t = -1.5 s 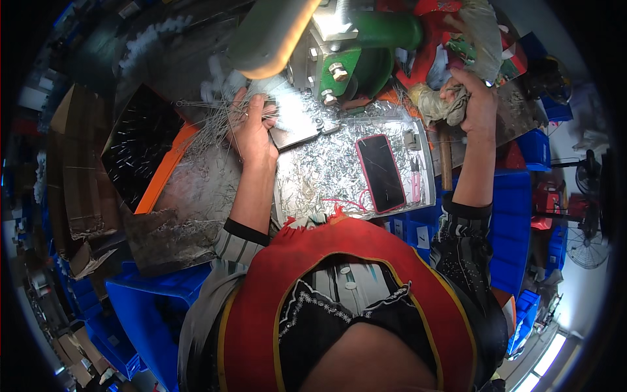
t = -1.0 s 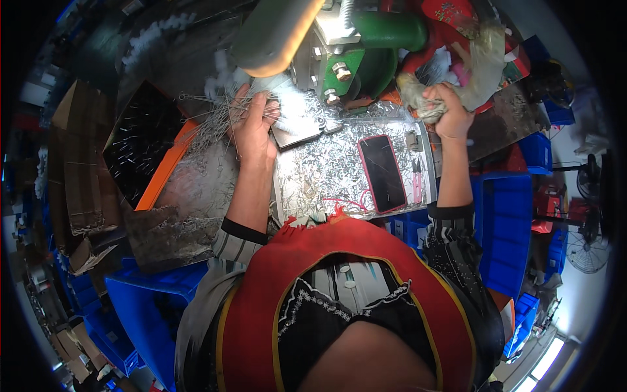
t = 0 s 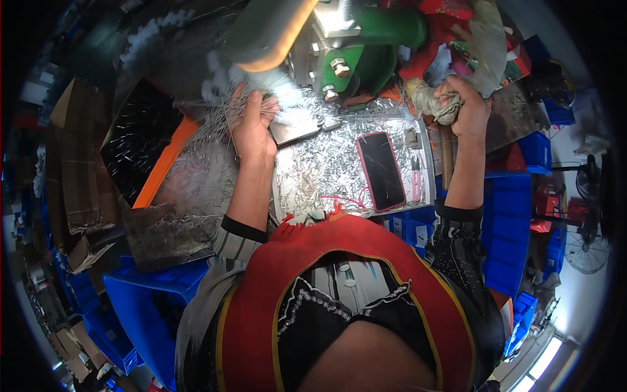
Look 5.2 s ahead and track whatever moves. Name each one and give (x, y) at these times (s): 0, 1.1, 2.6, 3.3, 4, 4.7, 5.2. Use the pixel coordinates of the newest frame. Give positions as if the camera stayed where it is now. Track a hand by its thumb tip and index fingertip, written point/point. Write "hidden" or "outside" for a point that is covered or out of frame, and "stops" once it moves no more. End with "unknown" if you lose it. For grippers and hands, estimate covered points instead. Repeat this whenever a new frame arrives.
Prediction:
right hand: (454, 78)/(448, 79) (461, 74)/(458, 75) (457, 74)/(455, 77) (448, 82)/(446, 81) (453, 80)/(452, 80) (457, 77)/(455, 78) (442, 84)/(440, 84)

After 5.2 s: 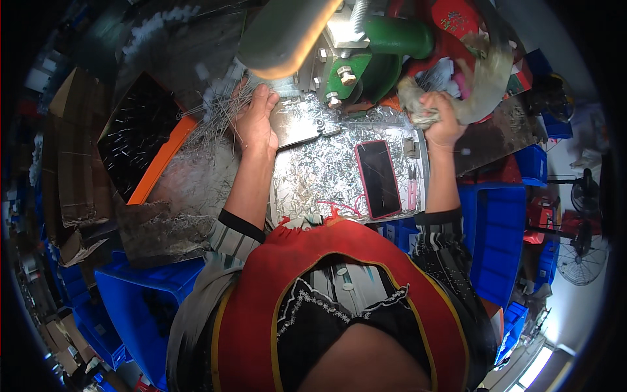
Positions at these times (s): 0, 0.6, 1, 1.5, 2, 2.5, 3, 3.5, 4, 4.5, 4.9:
bunch of white wire brushes: (233, 100) (230, 127) (230, 127) (219, 127) (193, 121) (187, 138) (178, 144) (178, 148) (177, 149) (175, 158) (180, 158)
red handwheel with cloth-wrapped rim: (466, 61) (452, 50) stops
left hand: (262, 86)/(248, 81) (240, 170)/(244, 151) (212, 160)/(195, 154) (185, 142)/(172, 137) (219, 138)/(210, 128) (211, 148)/(208, 144) (208, 156)/(205, 154) (207, 157)/(207, 156) (208, 162)/(209, 159) (204, 176)/(211, 167) (206, 181)/(213, 167)
right hand: (439, 94)/(438, 94) (390, 134)/(387, 137) (241, 171)/(255, 174) (222, 148)/(238, 156) (212, 169)/(214, 161) (226, 97)/(232, 96) (221, 98)/(232, 96) (224, 110)/(226, 105) (203, 94)/(208, 93) (203, 100)/(203, 102) (193, 121)/(194, 112)

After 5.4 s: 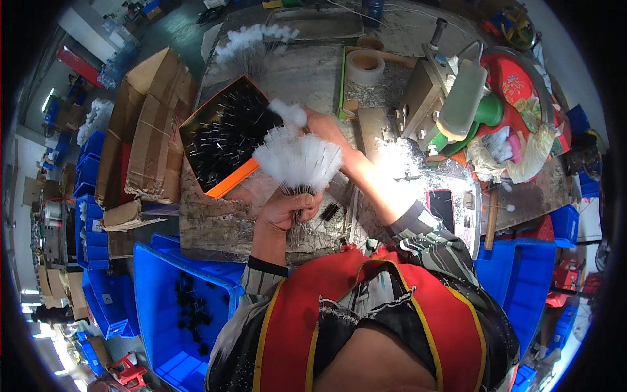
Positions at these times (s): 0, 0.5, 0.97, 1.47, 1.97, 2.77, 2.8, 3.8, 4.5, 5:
bunch of white wire brushes: (299, 167) (279, 139) (313, 152) (537, 252) (537, 265) hidden hidden hidden hidden hidden
left hand: (307, 199)/(321, 183) (300, 163)/(284, 157) (420, 192)/(397, 143) (430, 279)/(453, 244) (391, 222)/(396, 192) (494, 152)/(501, 152) (484, 145)/(492, 145) (238, 145)/(244, 129) (239, 130)/(254, 115) (248, 127)/(253, 125)
right hand: (294, 125)/(296, 117) (294, 155)/(295, 156) (296, 199)/(307, 141) (510, 283)/(526, 253) (528, 271)/(530, 275) (516, 283)/(517, 286) (521, 282)/(522, 286) (308, 166)/(303, 156) (251, 155)/(262, 156) (250, 155)/(265, 157)

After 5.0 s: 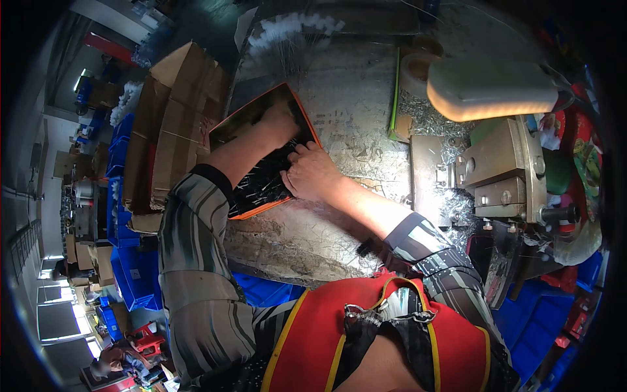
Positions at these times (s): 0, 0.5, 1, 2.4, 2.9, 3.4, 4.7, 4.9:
orange box of black brushes: (265, 155) (263, 157) (267, 162) (270, 172) stops
bunch of black wire brushes: hidden hidden (238, 113) (365, 183) (348, 193) hidden (386, 201) (389, 188)
left hand: (284, 134)/(290, 131) (257, 132)/(266, 128) (241, 121)/(239, 97) (371, 187)/(366, 168) (363, 187)/(354, 168) (397, 194)/(392, 178) (397, 197)/(381, 156) (387, 200)/(386, 163)
right hand: (284, 175)/(302, 175) (285, 177)/(301, 177) (288, 152)/(297, 153) (388, 223)/(394, 222) (368, 214)/(358, 200) (375, 180)/(373, 158) (392, 206)/(402, 206) (416, 208)/(434, 220)

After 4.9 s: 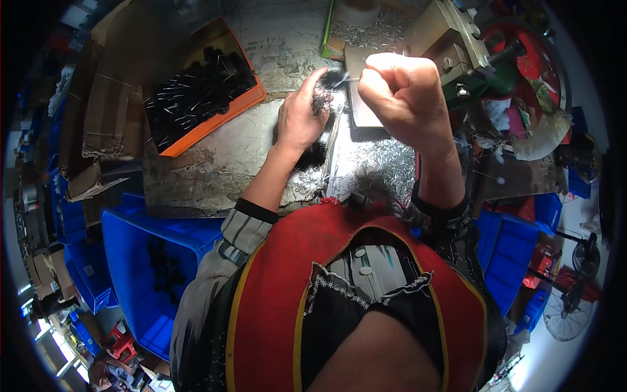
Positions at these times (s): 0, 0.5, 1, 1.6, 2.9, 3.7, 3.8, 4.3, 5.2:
red handwheel with cloth-wrapped rim: (527, 86) (527, 86) (527, 86) (527, 86) (527, 86) (527, 86) (527, 86) (527, 86) (539, 112)
bunch of black wire brushes: (327, 94) (317, 108) (264, 102) (210, 127) hidden (335, 101) (332, 106) (350, 112) (360, 103)
single black wire brush: (313, 157) (313, 157) (313, 157) (304, 139) hidden hidden hidden hidden hidden
left hand: (326, 108)/(323, 68) (331, 108)/(321, 73) (269, 82)/(274, 75) (206, 106)/(190, 94) (293, 127)/(286, 118) (343, 92)/(335, 77) (338, 94)/(330, 81) (341, 97)/(338, 87) (360, 87)/(356, 77)
right hand: (358, 81)/(380, 94) (317, 98)/(322, 96) (319, 140)/(322, 135) (318, 142)/(319, 137) (260, 129)/(266, 114) (335, 124)/(345, 93) (330, 129)/(343, 93) (466, 151)/(471, 146) (524, 129)/(519, 139)

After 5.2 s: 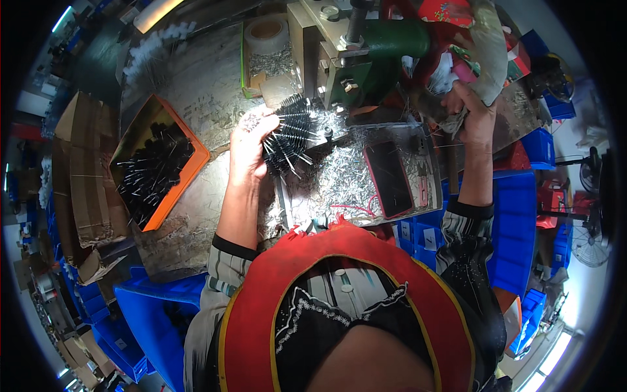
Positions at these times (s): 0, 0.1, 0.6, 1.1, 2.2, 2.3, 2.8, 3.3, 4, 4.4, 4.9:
bunch of black wire brushes: (284, 133) (285, 132) (286, 130) (290, 126) (283, 130) (285, 127) (282, 126) (285, 119) (286, 126) stops
left hand: (277, 119)/(273, 111) (276, 118)/(272, 110) (277, 117)/(272, 108) (277, 107)/(266, 103) (277, 119)/(271, 103) (279, 115)/(272, 101) (278, 113)/(270, 102) (277, 104)/(267, 95) (279, 113)/(271, 99) (281, 111)/(273, 98) (278, 118)/(271, 104)
right hand: (458, 81)/(458, 94) (458, 81)/(458, 94) (450, 92)/(447, 91) (474, 53)/(461, 56) (460, 77)/(460, 92) (468, 71)/(469, 87) (445, 93)/(444, 94) (475, 68)/(464, 67) (459, 80)/(459, 93) (458, 85)/(452, 89) (459, 79)/(458, 89)

